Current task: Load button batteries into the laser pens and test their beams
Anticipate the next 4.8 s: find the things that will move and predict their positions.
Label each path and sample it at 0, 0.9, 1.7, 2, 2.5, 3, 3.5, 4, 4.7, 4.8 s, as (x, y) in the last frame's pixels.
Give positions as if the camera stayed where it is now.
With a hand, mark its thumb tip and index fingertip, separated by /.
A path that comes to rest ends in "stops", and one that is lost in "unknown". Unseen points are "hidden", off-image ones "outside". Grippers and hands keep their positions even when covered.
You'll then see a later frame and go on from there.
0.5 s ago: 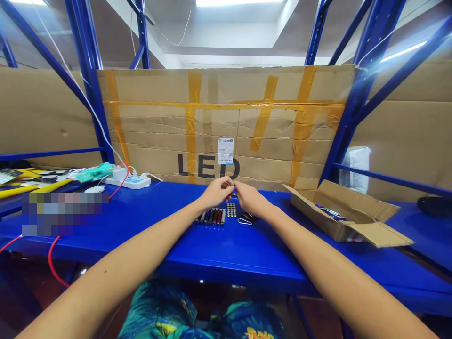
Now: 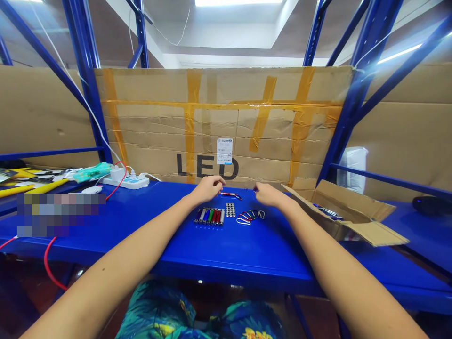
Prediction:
red laser pen barrel: (228, 194) (228, 194) (228, 194) (228, 194) (228, 194) (228, 194) (228, 194) (228, 195) (234, 183) (231, 184)
blue carabiner clip: (239, 198) (239, 198) (239, 198) (239, 198) (239, 198) (239, 198) (239, 198) (238, 198) (243, 184) (240, 186)
left hand: (222, 186)/(225, 186) (211, 197)/(213, 194) (201, 203)/(203, 201) (198, 204)/(201, 204) (198, 207)/(200, 208) (200, 208)/(201, 207) (212, 192)/(213, 194) (225, 196)/(228, 197) (230, 184)/(235, 183) (226, 186)/(235, 185)
right hand: (256, 196)/(254, 197) (272, 214)/(269, 214) (266, 201)/(266, 203) (263, 201)/(263, 203) (261, 202)/(262, 204) (261, 203)/(263, 205) (253, 197)/(248, 199) (240, 202)/(233, 198) (238, 190)/(237, 185) (236, 191)/(236, 189)

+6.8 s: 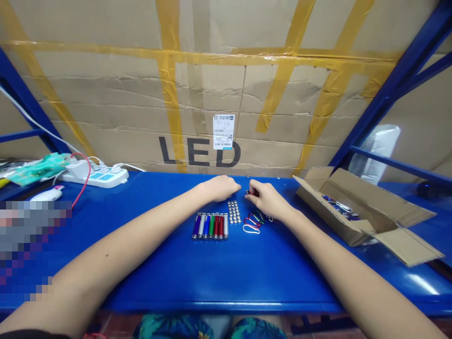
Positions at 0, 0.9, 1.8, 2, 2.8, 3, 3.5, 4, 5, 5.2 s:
red laser pen barrel: hidden hidden hidden hidden (182, 214) (182, 221) (183, 240) (188, 243) (187, 248) (187, 248)
blue carabiner clip: (251, 193) (244, 194) (239, 198) (238, 197) (249, 193) (250, 194) (249, 195) (248, 196) (233, 204) (230, 201)
left hand: (230, 192)/(231, 194) (223, 194)/(223, 193) (230, 199)/(230, 200) (229, 199)/(230, 200) (194, 204)/(193, 204) (193, 208)/(191, 207) (193, 223)/(191, 217) (197, 225)/(194, 218) (229, 205)/(230, 204) (227, 203)/(226, 205)
right hand: (247, 196)/(254, 196) (242, 195)/(247, 196) (239, 198)/(243, 200) (238, 198)/(243, 200) (246, 196)/(252, 196) (245, 197)/(252, 197) (245, 198)/(252, 198) (245, 199)/(252, 200) (230, 212)/(229, 207) (229, 208)/(218, 199)

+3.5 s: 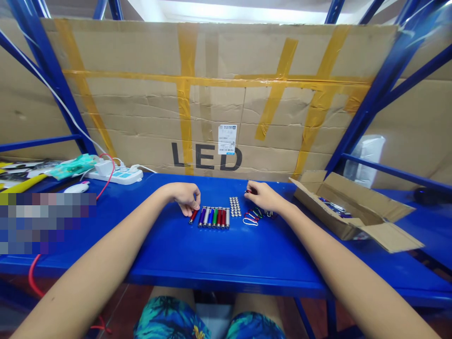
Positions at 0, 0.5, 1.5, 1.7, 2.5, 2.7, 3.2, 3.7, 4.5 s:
blue carabiner clip: (249, 190) (249, 192) (234, 194) (232, 192) (233, 191) (240, 187) (254, 179) (265, 184) (268, 186)
small silver end cap: hidden hidden (231, 193) (230, 191) (231, 192) hidden hidden hidden (200, 206)
left hand: (200, 211)/(199, 207) (203, 213)/(201, 208) (231, 195)/(232, 195) (229, 194)/(229, 195) (232, 195)/(232, 195) (232, 193)/(232, 193) (200, 191)/(200, 191) (198, 197)/(197, 197) (197, 204)/(199, 206)
right hand: (246, 194)/(252, 194) (245, 195)/(252, 195) (232, 201)/(231, 198) (231, 198)/(222, 191) (233, 193)/(225, 189) (234, 190)/(227, 183) (255, 182)/(250, 178) (264, 188)/(260, 186) (266, 190)/(263, 189)

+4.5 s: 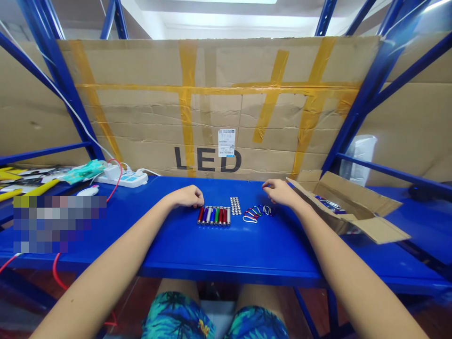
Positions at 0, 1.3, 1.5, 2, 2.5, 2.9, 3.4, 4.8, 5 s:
blue carabiner clip: (266, 186) (284, 209) (284, 210) (278, 216) (276, 214) (276, 214) (276, 214) (276, 214) hidden
left hand: (200, 204)/(201, 206) (197, 195)/(199, 195) (197, 195)/(199, 195) (197, 195)/(199, 195) (197, 195)/(199, 195) (197, 196)/(199, 195) (198, 195)/(199, 196) (210, 192)/(212, 194) (227, 198)/(228, 201)
right hand: (265, 190)/(262, 189) (288, 208)/(286, 210) (289, 214)/(283, 211) (284, 216)/(282, 215) (284, 212)/(282, 212) (285, 206)/(285, 208) (279, 203)/(281, 207) (268, 190)/(267, 196) (238, 210)/(234, 215)

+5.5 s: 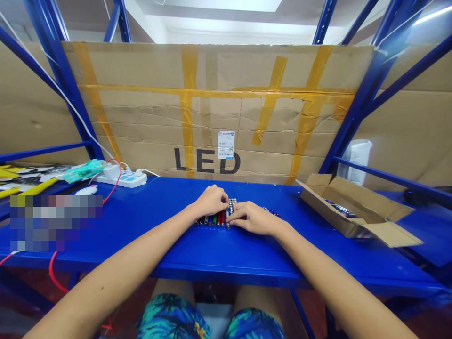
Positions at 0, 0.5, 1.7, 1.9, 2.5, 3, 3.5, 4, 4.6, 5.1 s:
silver laser pen barrel: (227, 219) (234, 230) (258, 199) (258, 199) (258, 189) (245, 175) (246, 182) (241, 186) stops
left hand: (228, 205)/(227, 207) (217, 187)/(218, 189) (224, 194)/(230, 196) (226, 195)/(234, 200) (223, 197)/(226, 197) (223, 197)/(225, 198) (223, 197)/(223, 196) (238, 184)/(238, 184) (229, 184)/(232, 184) (218, 195)/(221, 196)
right hand: (230, 223)/(225, 227) (239, 237)/(246, 233) (258, 200)/(257, 199) (258, 200)/(258, 199) (260, 191)/(256, 190) (246, 172)/(244, 180) (244, 184)/(239, 180) (239, 187)/(236, 190) (241, 188)/(238, 189) (240, 191)/(234, 191)

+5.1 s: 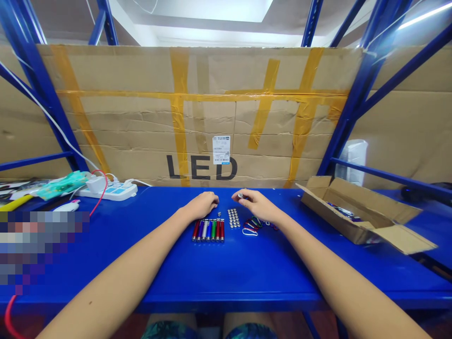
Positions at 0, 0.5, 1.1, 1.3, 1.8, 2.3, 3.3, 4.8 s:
small silver end cap: (219, 214) (219, 214) (219, 214) (219, 214) (219, 214) hidden hidden (231, 199)
left hand: (215, 204)/(218, 205) (217, 203)/(218, 204) (230, 193)/(234, 193) (215, 195)/(219, 194) (214, 201)/(216, 203) (236, 198)/(238, 199) (220, 212)/(218, 214) (236, 199)/(236, 201)
right hand: (239, 200)/(232, 200) (239, 202)/(231, 199) (238, 203)/(233, 205) (239, 202)/(232, 201) (239, 203)/(232, 203) (238, 205)/(237, 208) (239, 203)/(239, 200) (238, 199)/(236, 206)

